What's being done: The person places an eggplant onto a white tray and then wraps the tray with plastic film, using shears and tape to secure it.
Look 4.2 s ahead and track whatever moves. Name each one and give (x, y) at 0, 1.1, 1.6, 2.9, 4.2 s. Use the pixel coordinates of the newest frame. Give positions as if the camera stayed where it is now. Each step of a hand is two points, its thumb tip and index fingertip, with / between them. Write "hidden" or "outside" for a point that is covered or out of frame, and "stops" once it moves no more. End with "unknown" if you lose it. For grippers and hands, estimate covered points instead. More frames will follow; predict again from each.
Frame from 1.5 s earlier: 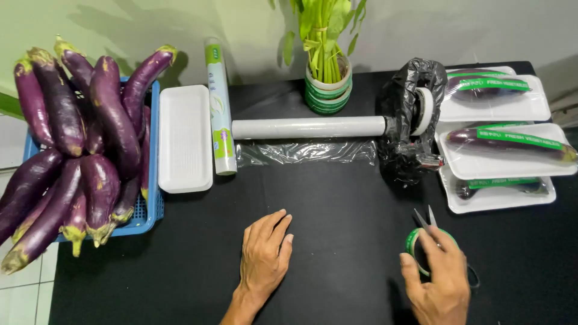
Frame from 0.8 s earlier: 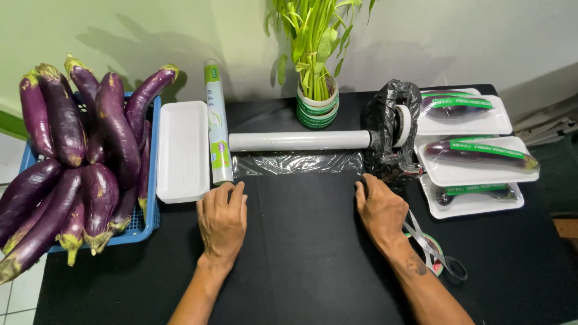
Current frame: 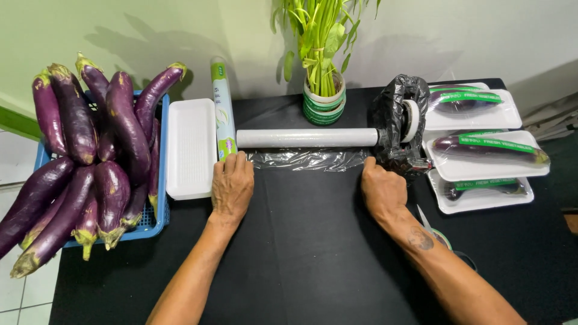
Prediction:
roll of clear plastic film: (307, 138) (318, 212) (309, 222) (316, 277) (319, 294)
left hand: (246, 166)/(245, 174) (212, 192)/(212, 202) (201, 236)/(217, 249) outside outside
right hand: (375, 172)/(373, 172) (433, 181)/(443, 175) (427, 217)/(436, 220) outside outside

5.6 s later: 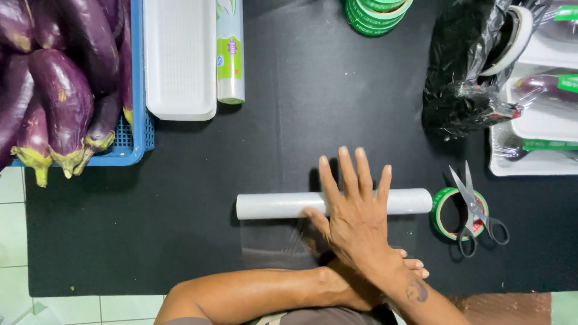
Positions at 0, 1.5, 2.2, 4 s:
roll of clear plastic film: (334, 204) (339, 156) (339, 118) (342, 110)
left hand: (392, 288)/(403, 283) (398, 295)/(410, 292) (403, 299)/(429, 286) (398, 280)/(426, 276)
right hand: (304, 208)/(323, 161) (332, 160)/(333, 139) (335, 73)/(351, 29) (306, 124)/(306, 95)

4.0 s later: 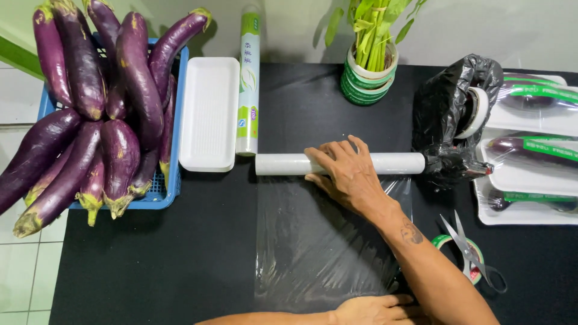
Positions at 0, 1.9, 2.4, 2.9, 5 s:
roll of clear plastic film: (340, 163) (342, 114) (339, 110) stops
right hand: (309, 176)/(308, 152) (323, 100)/(345, 66) (294, 147)/(305, 126) (317, 149)/(325, 128) (341, 137)/(345, 130)

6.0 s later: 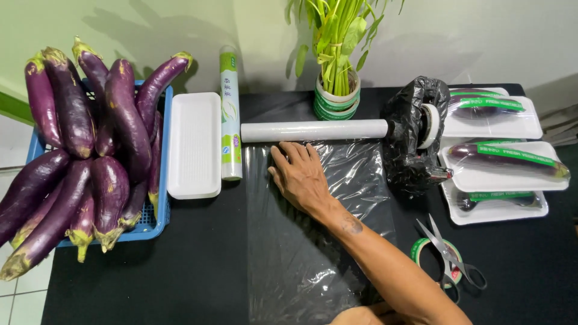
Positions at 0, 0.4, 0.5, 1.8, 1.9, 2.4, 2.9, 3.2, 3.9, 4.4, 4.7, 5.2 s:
white foam tray: (194, 144) (194, 144) (194, 144) (194, 144) (194, 144) (194, 143) (181, 148) (225, 255) (201, 269) stops
short purple eggplant: (110, 197) (110, 197) (110, 197) (110, 197) (110, 197) (110, 197) (110, 197) (110, 197) (106, 179) (170, 246) (201, 248) (198, 254)
right hand: (271, 168)/(273, 149) (296, 173)/(300, 156) (343, 202)/(344, 195) (411, 313)/(416, 306) (385, 302)/(388, 293) (327, 302)/(327, 285) (287, 280)/(287, 264) (236, 247)/(248, 198) (244, 251)/(240, 218) (196, 283)/(194, 251) (204, 285)/(215, 267) (228, 262)/(238, 256)

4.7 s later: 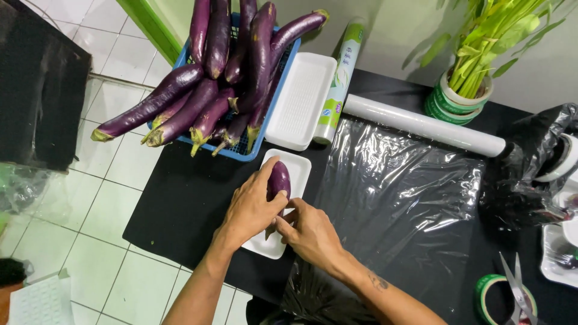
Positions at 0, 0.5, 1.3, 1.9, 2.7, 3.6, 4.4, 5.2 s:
white foam tray: (276, 204) (276, 204) (276, 204) (272, 210) (359, 246) (389, 237) stops
short purple eggplant: (279, 187) (273, 192) (268, 196) (269, 199) (351, 245) (383, 239) stops
left hand: (286, 193)/(277, 156) (270, 184)/(256, 159) (216, 211)/(239, 187) (243, 219)/(252, 222) (367, 274)/(372, 276) (327, 222)/(325, 207) (332, 224)/(331, 227) (326, 223)/(327, 225)
right hand: (272, 218)/(282, 210) (294, 210)/(303, 210) (306, 318)/(312, 313) (299, 319)/(307, 323) outside (314, 324)/outside (478, 252)/(474, 263) (476, 246)/(471, 250)

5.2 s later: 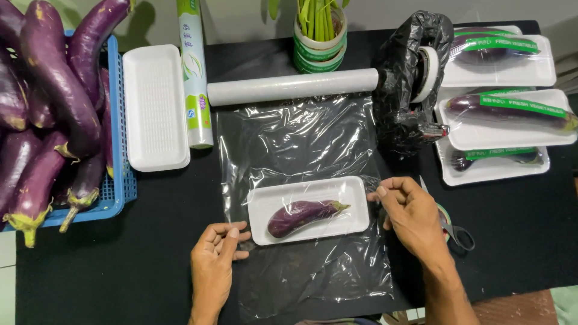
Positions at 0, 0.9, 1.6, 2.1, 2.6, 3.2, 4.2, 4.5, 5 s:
white foam tray: (308, 210) (308, 210) (308, 210) (308, 210) (308, 210) (308, 210) (310, 208) (312, 200) (311, 184)
short purple eggplant: (303, 216) (303, 216) (303, 216) (303, 216) (303, 216) (303, 216) (301, 210) (300, 196) (298, 179)
left hand: (237, 230)/(241, 231) (237, 304)/(241, 305) (236, 310)/(237, 306) (237, 314)/(237, 319) (231, 257)/(232, 239) (273, 252)/(259, 217) (262, 245)/(266, 189) (259, 221)/(261, 175) (243, 193)/(255, 162)
right hand: (380, 189)/(379, 193) (413, 269)/(407, 274) (397, 287)/(394, 291) (399, 289)/(402, 300) (408, 220)/(403, 211) (376, 230)/(380, 210) (361, 228)/(347, 192) (371, 210)/(352, 180) (365, 184)/(353, 162)

